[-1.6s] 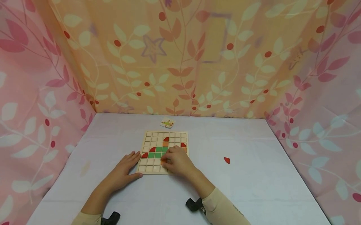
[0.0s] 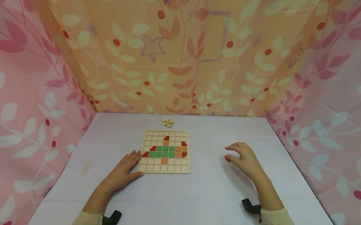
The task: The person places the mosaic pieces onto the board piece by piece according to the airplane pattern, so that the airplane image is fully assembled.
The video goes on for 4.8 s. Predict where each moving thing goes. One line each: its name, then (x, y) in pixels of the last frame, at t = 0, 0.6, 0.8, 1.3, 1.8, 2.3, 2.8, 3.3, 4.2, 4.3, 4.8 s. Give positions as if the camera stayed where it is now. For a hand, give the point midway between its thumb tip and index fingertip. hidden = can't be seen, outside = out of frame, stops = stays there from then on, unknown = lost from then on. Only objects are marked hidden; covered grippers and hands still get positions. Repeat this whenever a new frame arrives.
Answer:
red quarter-circle mosaic tile: (227, 158) (227, 158) (227, 158) (228, 158) (228, 159) (228, 158) (226, 158) (221, 152) (197, 148) (194, 149) (179, 152)
right hand: (226, 153) (229, 157) (229, 158) (228, 160) (228, 160) (228, 160) (226, 159) (220, 154) (195, 150) (192, 150) (178, 154)

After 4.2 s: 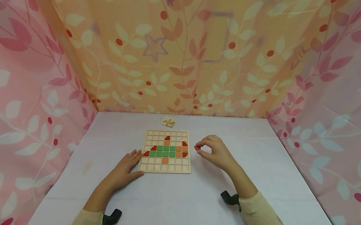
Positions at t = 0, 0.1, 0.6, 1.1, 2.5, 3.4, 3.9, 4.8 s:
red quarter-circle mosaic tile: (197, 148) (194, 149) (180, 152) (169, 157) (165, 164) stops
right hand: (196, 150) (193, 150) (178, 154) (166, 159) (163, 167) stops

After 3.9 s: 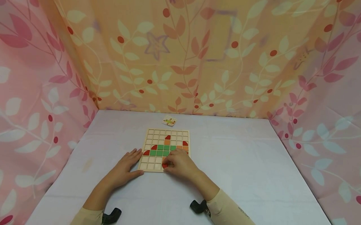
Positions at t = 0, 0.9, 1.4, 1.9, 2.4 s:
right hand: (163, 169) (163, 166) (167, 160) (173, 153) (185, 147)

